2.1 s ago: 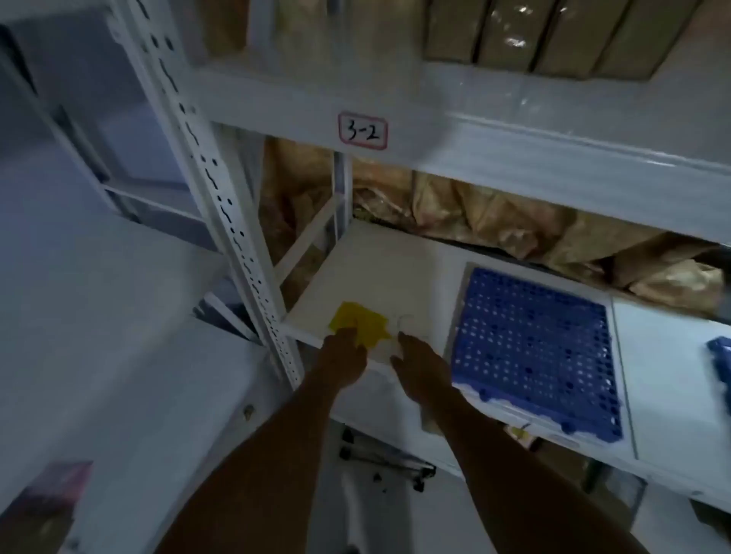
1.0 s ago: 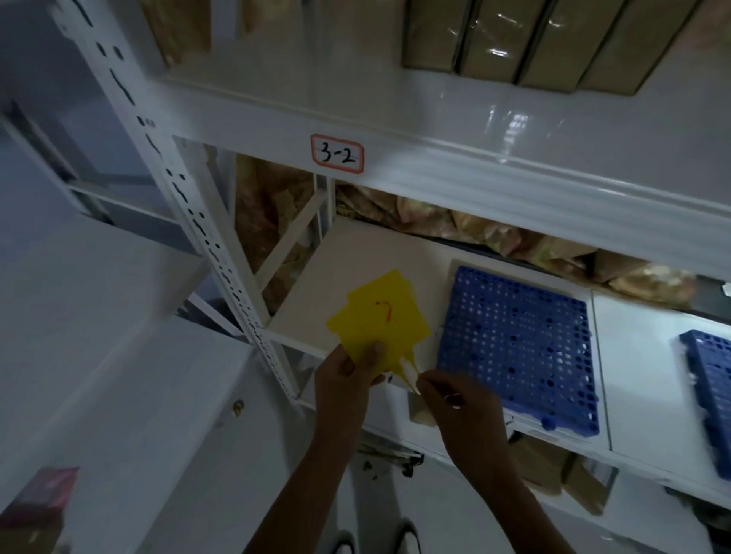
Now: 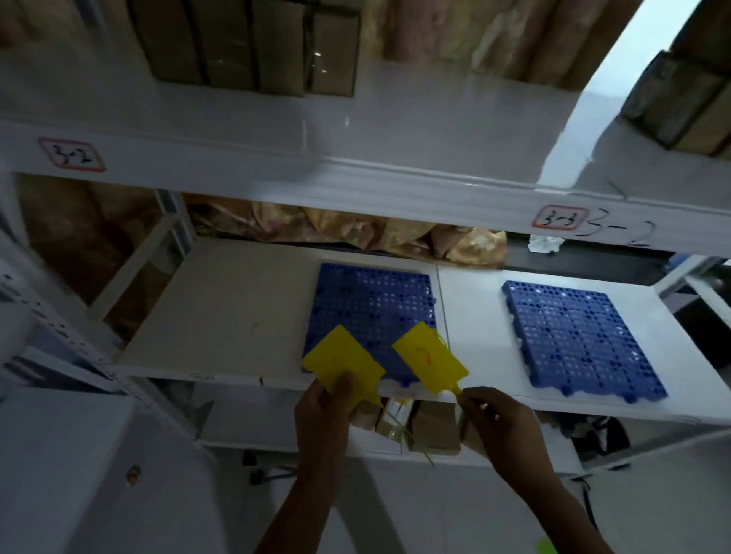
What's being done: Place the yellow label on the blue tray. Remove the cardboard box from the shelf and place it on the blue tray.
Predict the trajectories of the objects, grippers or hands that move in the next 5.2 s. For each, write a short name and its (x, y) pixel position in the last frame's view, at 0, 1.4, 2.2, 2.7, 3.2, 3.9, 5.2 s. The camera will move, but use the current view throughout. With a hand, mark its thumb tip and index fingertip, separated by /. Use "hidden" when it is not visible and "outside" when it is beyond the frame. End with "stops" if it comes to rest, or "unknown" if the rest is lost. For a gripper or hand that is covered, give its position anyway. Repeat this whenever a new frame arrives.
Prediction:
yellow label with red mark: (431, 356) (555, 362) stops
plain yellow label: (343, 363) (481, 384) (337, 344) (335, 346) stops
left hand: (348, 374)/(353, 380) (514, 392)/(502, 385) (352, 366)/(355, 379) unknown
right hand: (464, 408)/(461, 406) (592, 354)/(591, 350) (377, 346)/(376, 353) unknown

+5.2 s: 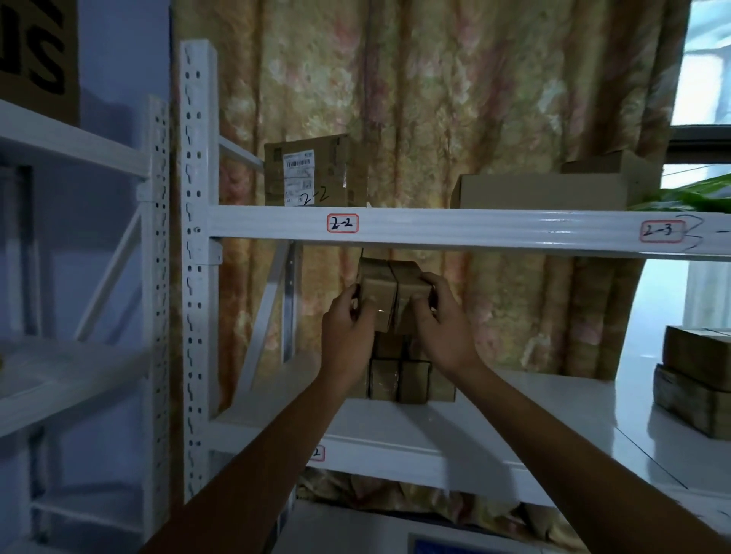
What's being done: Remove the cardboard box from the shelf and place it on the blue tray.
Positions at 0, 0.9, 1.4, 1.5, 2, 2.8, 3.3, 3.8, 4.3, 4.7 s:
pair of cardboard boxes with yellow stickers: (392, 295) outside outside outside outside outside outside outside outside outside
left hand: (372, 296)/(380, 283) outside outside outside outside outside outside/(420, 543) outside/(410, 539) (452, 539)/(430, 511) (475, 526)/(454, 497)
right hand: (420, 294)/(419, 274) outside outside outside outside outside outside outside outside (491, 553)/outside

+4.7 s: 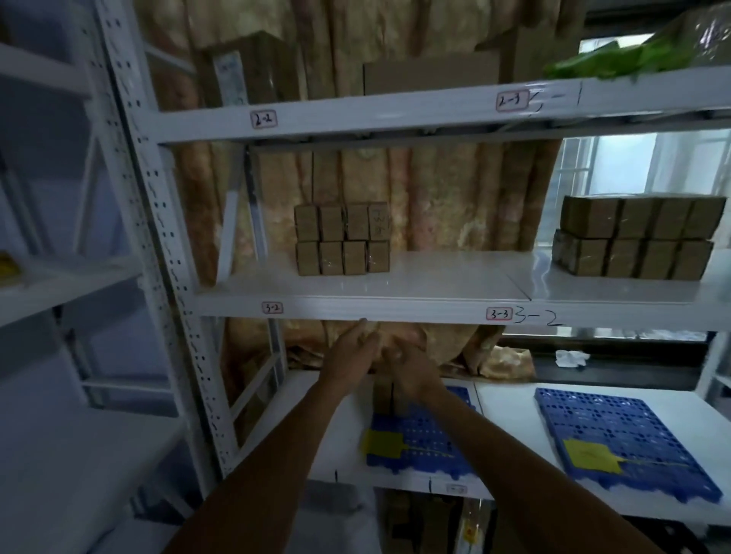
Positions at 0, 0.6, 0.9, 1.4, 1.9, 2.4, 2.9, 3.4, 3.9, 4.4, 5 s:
pair of cardboard boxes marked 4-4: (320, 222) (320, 222) (320, 222) (316, 221) (304, 201) (324, 205) (388, 261) (436, 371) (446, 401) (440, 394) (434, 389)
left hand: (378, 330)/(372, 322) (311, 245)/(319, 247) (288, 217)/(281, 213) (293, 218)/(302, 216) (285, 208)/(280, 198) (278, 223)/(283, 212) (353, 287)/(344, 273) (421, 395)/(398, 377) (430, 411)/(422, 400) (432, 412)/(421, 410) (436, 421)/(434, 409)
right hand: (389, 345)/(387, 352) (330, 255)/(336, 251) (322, 229)/(329, 223) (326, 218)/(334, 214) (319, 205)/(325, 212) (367, 228)/(365, 215) (431, 296)/(430, 280) (468, 403)/(469, 385) (468, 417)/(468, 412) (455, 400)/(457, 401) (451, 395)/(454, 396)

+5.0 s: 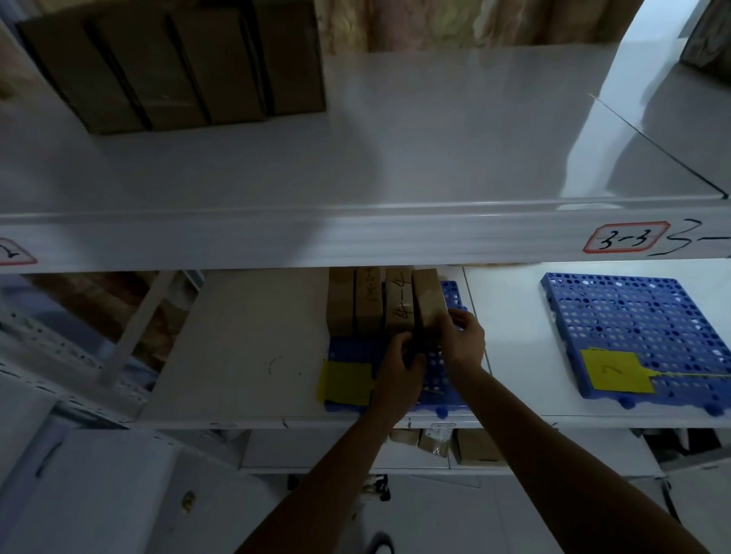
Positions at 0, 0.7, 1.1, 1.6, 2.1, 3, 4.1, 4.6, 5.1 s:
pair of cardboard boxes marked 4-4: (415, 300) (405, 313) stops
pair of cardboard boxes with handwritten numbers: (120, 71) (120, 71) (120, 71) (120, 71) (82, 49) (34, 8) outside (495, 396) (444, 385)
left hand: (419, 354)/(415, 335) (412, 338)/(405, 323) (398, 377)/(403, 337) (88, 293)/(106, 213) outside outside outside (379, 440)/(360, 429) (419, 400)/(401, 395)
right hand: (442, 314)/(444, 312) (451, 326)/(436, 335) (429, 365)/(413, 341) (142, 310)/(186, 233) (76, 16)/(115, 29) (73, 27)/(82, 33) (183, 85)/(191, 94) (652, 533)/outside (487, 408)/(495, 424)

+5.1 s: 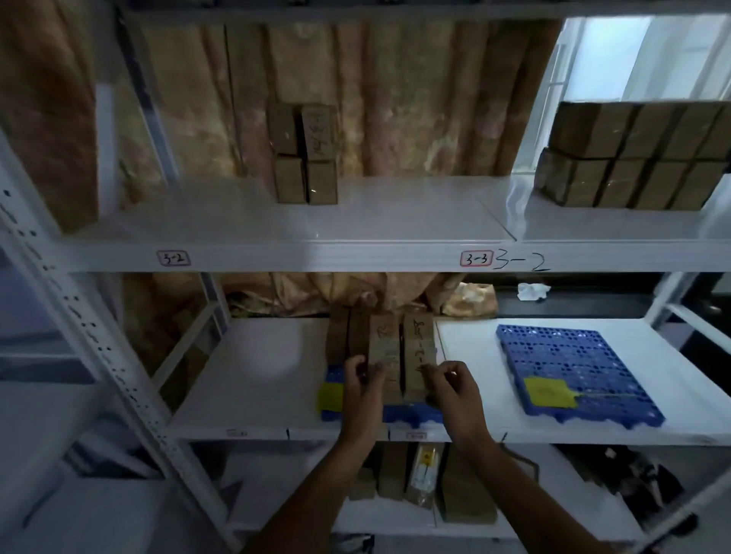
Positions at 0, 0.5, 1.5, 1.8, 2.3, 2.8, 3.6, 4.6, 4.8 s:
pair of cardboard boxes with handwritten numbers: (402, 356) (353, 316) stops
pair of cardboard boxes marked 1-3: (303, 130) (303, 130) (303, 130) (303, 130) (303, 130) (303, 130) (299, 126) (310, 89) (332, 99)
left hand: (386, 361)/(374, 356) (335, 303)/(330, 304) (324, 296)/(320, 297) (319, 287)/(324, 285) (275, 214)/(299, 239) (237, 128)/(248, 120) (287, 131)/(276, 113) (287, 119)/(260, 78) (303, 136)/(273, 85)
right hand: (429, 372)/(434, 382) (369, 299)/(371, 308) (378, 310)/(375, 323) (372, 301)/(371, 299) (308, 234)/(298, 242) (311, 129)/(344, 113) (311, 117)/(319, 105) (334, 100)/(345, 73) (364, 108)/(377, 74)

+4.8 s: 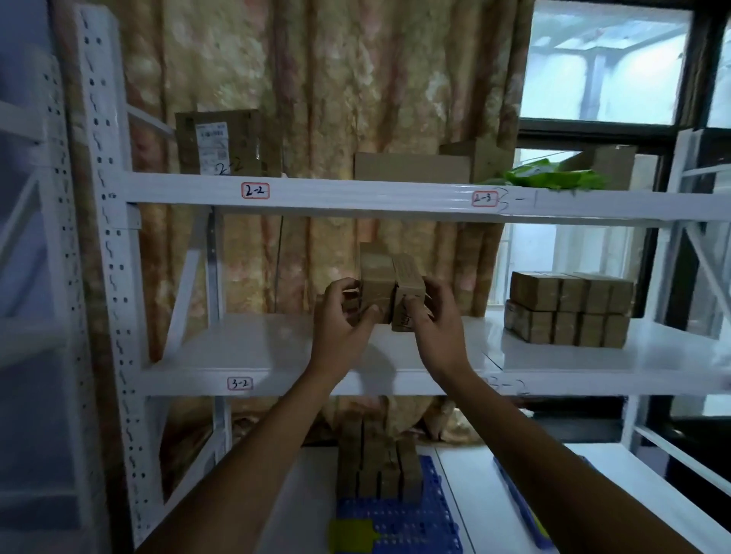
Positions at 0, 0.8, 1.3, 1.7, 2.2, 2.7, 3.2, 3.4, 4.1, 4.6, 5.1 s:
pair of cardboard boxes marked 1-3: (391, 287) (446, 494) (429, 478) (418, 453) (407, 441) (402, 438) stops
left hand: (375, 306)/(362, 281) (435, 532)/(417, 477) (422, 498)/(411, 480) (406, 469)/(404, 470) (396, 453)/(389, 454) (399, 455)/(401, 450) (385, 477)/(384, 469) (372, 451)/(372, 450) (319, 351)/(324, 341) (318, 294)/(314, 297) (324, 299)/(321, 309)
right hand: (413, 295)/(417, 276) (466, 524)/(474, 493) (431, 510)/(449, 489) (417, 476)/(435, 463) (404, 456)/(421, 443) (404, 447)/(415, 436) (416, 462)/(413, 458) (408, 457)/(400, 449) (370, 354)/(371, 341) (360, 301)/(372, 302) (355, 304)/(355, 305)

